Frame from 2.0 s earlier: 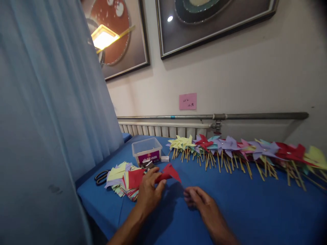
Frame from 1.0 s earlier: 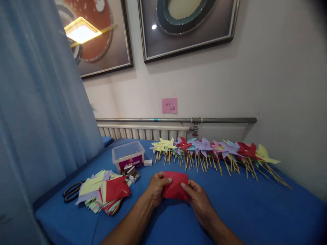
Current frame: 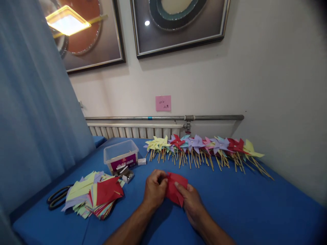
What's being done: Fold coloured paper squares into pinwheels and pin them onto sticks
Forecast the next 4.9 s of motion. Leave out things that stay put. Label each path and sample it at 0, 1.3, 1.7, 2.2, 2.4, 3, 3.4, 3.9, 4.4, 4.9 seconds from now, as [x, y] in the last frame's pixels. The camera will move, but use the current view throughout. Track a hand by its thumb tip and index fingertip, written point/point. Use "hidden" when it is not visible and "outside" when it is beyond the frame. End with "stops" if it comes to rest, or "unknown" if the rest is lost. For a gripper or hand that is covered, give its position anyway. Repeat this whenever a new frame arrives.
left hand: [167, 179]/[168, 179] [172, 183]/[166, 183] [171, 182]/[164, 184] [172, 180]/[166, 183] [173, 182]/[166, 183] [172, 182]/[167, 183] [174, 183]/[168, 185] [172, 182]/[167, 184] [173, 185]/[167, 187] [174, 186]/[168, 187]

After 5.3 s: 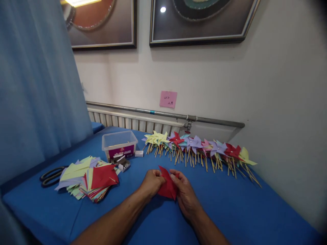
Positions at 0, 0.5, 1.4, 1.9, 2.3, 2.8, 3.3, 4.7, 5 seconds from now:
red paper square (pinwheel): [167, 183] [169, 184] [169, 183] [169, 182] [168, 181] [167, 181] [163, 176] [164, 180] [165, 181]
left hand: [167, 181]/[162, 180] [168, 181]/[163, 181] [170, 179]/[164, 180] [171, 179]/[164, 180] [170, 178]/[164, 179] [169, 177]/[162, 178] [164, 173]/[159, 175] [166, 176]/[160, 177] [167, 177]/[162, 178]
right hand: [171, 174]/[171, 171] [169, 174]/[172, 171] [169, 175]/[172, 172] [170, 175]/[172, 172] [169, 175]/[172, 171] [168, 175]/[172, 171] [169, 175]/[171, 173] [169, 175]/[169, 178] [168, 174]/[171, 165]

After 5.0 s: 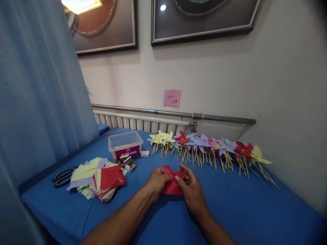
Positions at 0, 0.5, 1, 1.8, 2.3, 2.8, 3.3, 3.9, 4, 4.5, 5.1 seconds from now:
red paper square (pinwheel): [173, 181] [172, 181] [174, 181] [174, 181] [172, 179] [173, 179] [172, 180] [166, 172] [167, 172] [170, 171] [171, 173]
left hand: [174, 178]/[169, 178] [175, 178]/[170, 177] [174, 178]/[168, 178] [175, 179]/[168, 177] [174, 175]/[167, 177] [174, 179]/[170, 178] [176, 179]/[175, 177] [168, 170]/[165, 170] [169, 170]/[165, 171] [172, 172]/[171, 172] [173, 173]/[170, 172]
right hand: [176, 174]/[177, 165] [175, 175]/[176, 165] [175, 174]/[177, 166] [175, 175]/[177, 166] [176, 173]/[178, 165] [173, 176]/[175, 173] [174, 176]/[175, 169] [172, 182]/[167, 176] [172, 181]/[168, 177] [174, 175]/[173, 180] [175, 177]/[174, 182]

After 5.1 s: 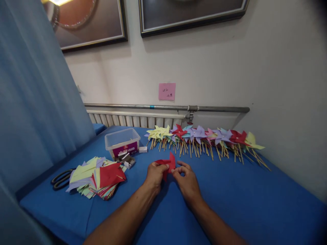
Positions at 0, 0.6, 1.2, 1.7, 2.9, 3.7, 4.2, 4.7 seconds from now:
red paper square (pinwheel): [169, 166] [170, 167] [170, 166] [172, 170] [173, 171] stops
left hand: [171, 166]/[169, 165] [173, 167]/[171, 166] [174, 167]/[172, 167] [176, 170]/[173, 170] [173, 171]/[167, 171] stops
right hand: [174, 170]/[173, 174] [172, 170]/[174, 177] [173, 169]/[172, 175] [172, 168]/[170, 166] [173, 169]/[171, 170] stops

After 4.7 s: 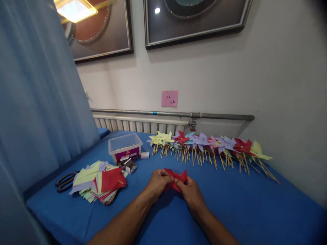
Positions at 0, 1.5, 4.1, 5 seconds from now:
left hand: [174, 179]/[169, 179] [175, 178]/[170, 178] [134, 164]/[133, 164] [148, 174]/[150, 177]

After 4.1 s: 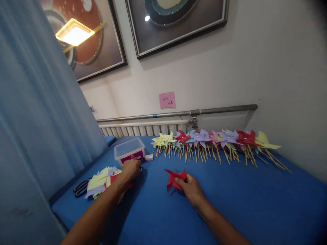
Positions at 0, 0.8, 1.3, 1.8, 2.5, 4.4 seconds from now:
small metal pin: hidden [154, 181] hidden hidden [160, 185] [167, 177]
left hand: [139, 167]/[138, 168] [152, 176]/[154, 179] [154, 179]/[155, 181] [156, 180]/[157, 184] [155, 183]/[158, 186] [175, 176]/[175, 178]

